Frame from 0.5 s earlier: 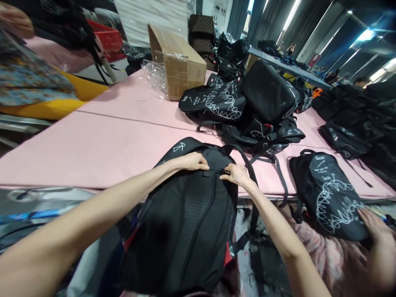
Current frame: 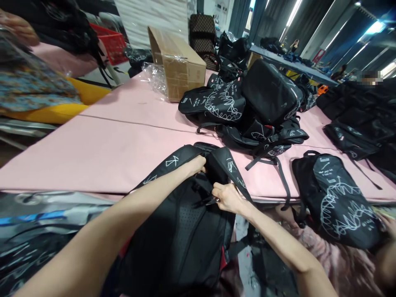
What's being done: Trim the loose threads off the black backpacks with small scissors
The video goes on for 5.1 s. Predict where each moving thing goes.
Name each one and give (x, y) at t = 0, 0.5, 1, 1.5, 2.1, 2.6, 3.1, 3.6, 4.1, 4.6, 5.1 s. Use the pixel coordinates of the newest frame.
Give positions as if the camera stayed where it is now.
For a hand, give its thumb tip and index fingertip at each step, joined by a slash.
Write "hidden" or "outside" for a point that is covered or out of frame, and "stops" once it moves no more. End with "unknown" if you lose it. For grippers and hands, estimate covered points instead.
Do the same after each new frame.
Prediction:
black backpack with white scribble print: (183, 227) (182, 224) (182, 225) (183, 225) (187, 222) (183, 224) (182, 224) (181, 218) (187, 191) (196, 202) (194, 202)
small thread scissors: (213, 200) (213, 207) (213, 192) (213, 179) (214, 177) (204, 176) (203, 176) (220, 168) (213, 213) (217, 216) (207, 210)
right hand: (217, 196)/(216, 198) (216, 203)/(211, 201) (216, 188)/(217, 175) (217, 181)/(214, 177) (216, 179)/(215, 175) (206, 177)/(206, 177) (206, 178)/(206, 176) (211, 173)/(214, 166) (218, 203)/(211, 205) (215, 218)/(215, 213) (200, 217)/(198, 214)

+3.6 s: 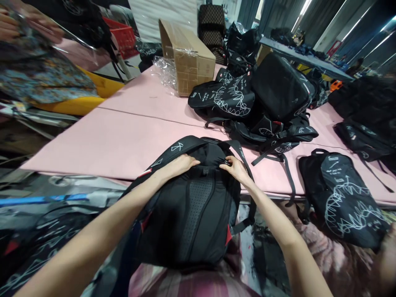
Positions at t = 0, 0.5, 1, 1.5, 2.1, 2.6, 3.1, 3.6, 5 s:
black backpack with white scribble print: (192, 206) (199, 181) (207, 192) (205, 192) (207, 189) stops
small thread scissors: (228, 163) (222, 202) (226, 205) (216, 200) (223, 202) (222, 200) (218, 197) hidden (222, 195)
left hand: (201, 163)/(200, 164) (184, 194)/(196, 193) (184, 217)/(200, 219) unknown
right hand: (220, 167)/(223, 160) (227, 194)/(220, 195) (224, 207)/(224, 203) (209, 205)/(208, 203) (217, 204)/(216, 200) (215, 203)/(214, 200) (211, 201)/(210, 201) (220, 198)/(219, 193) (217, 197)/(215, 196)

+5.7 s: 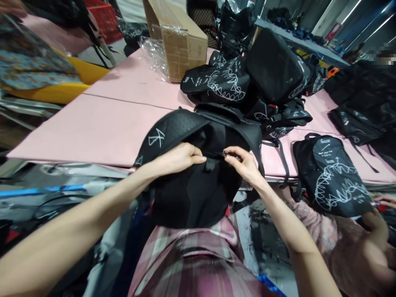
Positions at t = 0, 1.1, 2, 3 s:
small thread scissors: (228, 154) (246, 134) (246, 139) (244, 140)
left hand: (205, 159)/(197, 166) (162, 115)/(168, 120) (157, 122)/(169, 126) (156, 124)/(173, 132)
right hand: (227, 156)/(224, 152) (238, 133)/(234, 138) (240, 139)/(232, 142) (240, 141)/(230, 143)

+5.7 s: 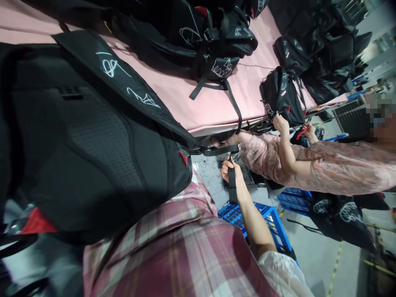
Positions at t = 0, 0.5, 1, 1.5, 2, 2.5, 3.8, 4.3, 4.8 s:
black backpack with white scribble print: (93, 144) (95, 141) (100, 146) (95, 142) (95, 144) (93, 140) (97, 160) (109, 160) (96, 161)
small thread scissors: (231, 160) (233, 158) (223, 162) (189, 166) (183, 160) (181, 157) (190, 139) (165, 171) (172, 160)
right hand: (228, 157)/(229, 159) (231, 157)/(231, 157) (222, 162)/(222, 160) (187, 168)/(188, 164) (179, 163)/(181, 160) (179, 162)/(179, 162) (181, 142)/(186, 140) (157, 173)/(165, 173) (164, 159)/(171, 145)

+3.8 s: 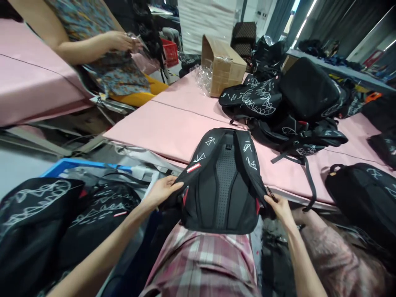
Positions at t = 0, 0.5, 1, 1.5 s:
small thread scissors: (270, 194) (244, 208) (254, 203) (207, 155)
left hand: (187, 184)/(185, 182) (209, 206)/(212, 202) (208, 187)/(205, 174) (214, 190)/(216, 182)
right hand: (265, 194)/(264, 193) (239, 207)/(242, 210) (252, 199)/(256, 192) (208, 155)/(210, 157)

